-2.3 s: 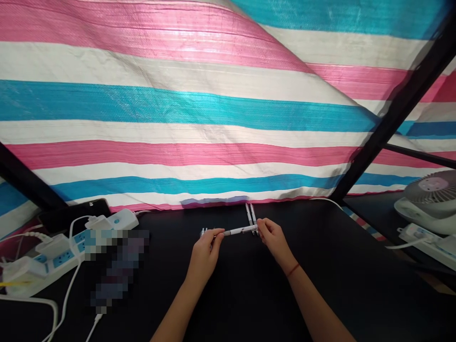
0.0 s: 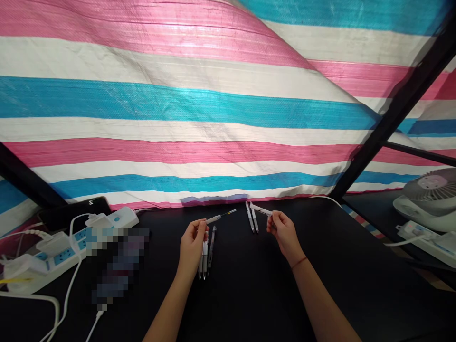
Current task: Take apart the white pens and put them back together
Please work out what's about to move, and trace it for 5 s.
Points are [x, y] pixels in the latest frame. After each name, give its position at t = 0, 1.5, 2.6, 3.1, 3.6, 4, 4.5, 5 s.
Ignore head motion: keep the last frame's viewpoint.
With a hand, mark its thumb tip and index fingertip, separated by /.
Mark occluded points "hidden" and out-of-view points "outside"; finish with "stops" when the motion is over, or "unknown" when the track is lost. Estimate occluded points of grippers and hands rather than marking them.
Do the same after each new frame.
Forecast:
white pen with grey grip: [215, 219] [235, 223] [236, 226] [237, 226] [242, 229] [252, 234] [252, 239] [253, 238]
left hand: [206, 222]/[207, 222] [214, 225]/[215, 224] [215, 227]/[216, 225] [217, 230]/[218, 226] [233, 243]/[237, 235] [247, 249]/[249, 245] [252, 253]/[255, 250] [254, 254]/[255, 253]
right hand: [272, 212]/[271, 217] [258, 219]/[256, 218] [258, 221]/[258, 228] [259, 220]/[258, 227] [261, 216]/[262, 213] [253, 225]/[256, 211] stops

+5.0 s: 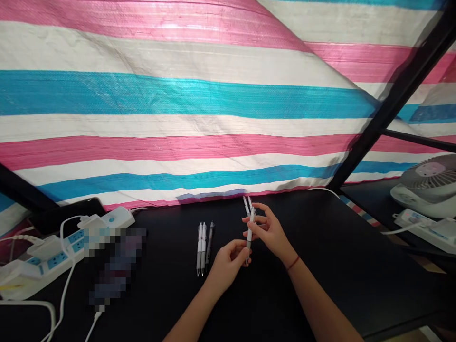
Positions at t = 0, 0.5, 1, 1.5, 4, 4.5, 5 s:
white pen with grey grip: [250, 234] [250, 238] [250, 240] [250, 240] [256, 209] stops
dark translucent pen: [209, 244] [209, 244] [209, 244] [209, 244] [209, 244] [209, 244] [218, 256]
right hand: [250, 224]/[251, 209] [249, 226]/[248, 211] [248, 227]/[247, 212] [249, 227]/[248, 211] [260, 218]/[257, 218] [261, 218]/[257, 217] [227, 257]/[207, 249]

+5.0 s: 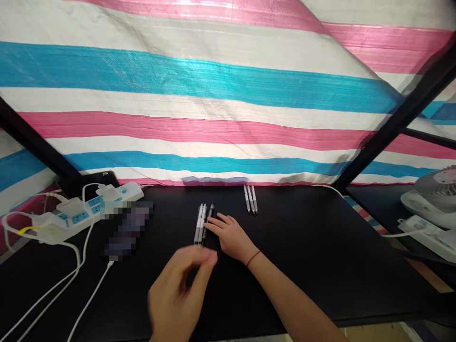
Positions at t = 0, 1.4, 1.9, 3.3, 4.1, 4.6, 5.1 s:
dark translucent pen: [208, 220] [226, 215] [226, 207] [225, 206] [209, 200] [225, 204] [228, 209]
left hand: [206, 261]/[206, 251] [210, 215]/[207, 228] [208, 211]/[211, 207] [204, 208]/[209, 212] [198, 205]/[201, 202] [204, 207]/[206, 205] [212, 212]/[212, 209]
right hand: [221, 235]/[205, 226] [241, 208]/[242, 219] [246, 202]/[243, 209] [249, 202]/[248, 202] [261, 196]/[260, 197] [260, 195]/[258, 197] [249, 202]/[248, 212]

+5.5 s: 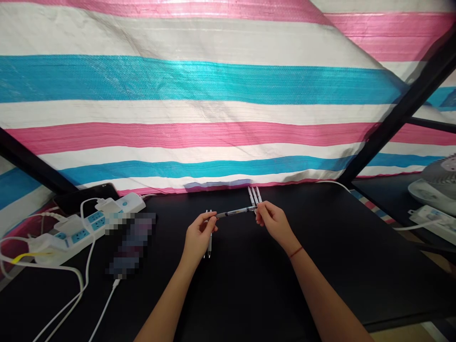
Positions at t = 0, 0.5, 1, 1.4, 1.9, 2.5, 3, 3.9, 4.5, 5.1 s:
dark translucent pen: [234, 212] [233, 214] [249, 222] [251, 233] [252, 235] [249, 235] [248, 236] [250, 236] [251, 235] [227, 211]
left hand: [217, 218]/[217, 214] [216, 217]/[216, 215] [237, 233]/[243, 236] [251, 240]/[254, 238] [251, 242]/[255, 240] [250, 241]/[254, 240] [251, 240]/[254, 239] [251, 240]/[254, 238] [252, 240]/[253, 239] [232, 225]/[232, 218]
right hand: [259, 206]/[256, 214] [252, 215]/[250, 205] [257, 207]/[256, 203] [247, 218]/[247, 209] [246, 221]/[246, 209] [246, 220]/[246, 208] [246, 218]/[246, 208] [247, 217]/[247, 207] [247, 217]/[247, 208] [237, 231]/[233, 234]

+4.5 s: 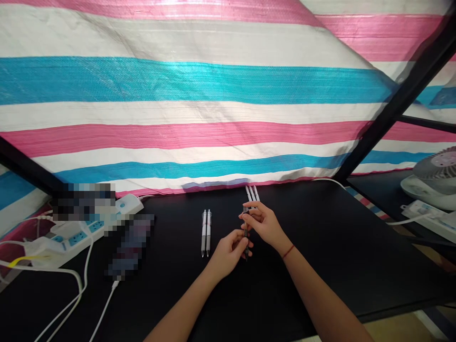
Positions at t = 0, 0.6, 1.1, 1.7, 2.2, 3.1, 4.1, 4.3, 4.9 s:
dark translucent pen: [247, 233] [224, 210] [262, 200] [262, 197] stops
white pen with grey grip: [208, 233] [208, 233] [208, 233] [208, 233] [207, 224] [238, 227] [236, 215] stops
white pen with grey grip: [204, 233] [204, 233] [204, 233] [204, 233] [196, 218] [213, 214] stops
left hand: [249, 238]/[251, 237] [230, 224]/[230, 217] [221, 223]/[223, 219] [213, 230]/[207, 228] [210, 229]/[207, 224] [233, 233]/[236, 224] [222, 223]/[225, 220] [219, 223]/[222, 220] [219, 221]/[221, 218]
right hand: [244, 216]/[244, 207] [235, 230]/[231, 233] [266, 208]/[267, 214] [263, 206]/[262, 209] [257, 209]/[256, 215] [244, 211]/[244, 220] [254, 206]/[251, 204] [257, 201]/[255, 210] [257, 202]/[261, 215]

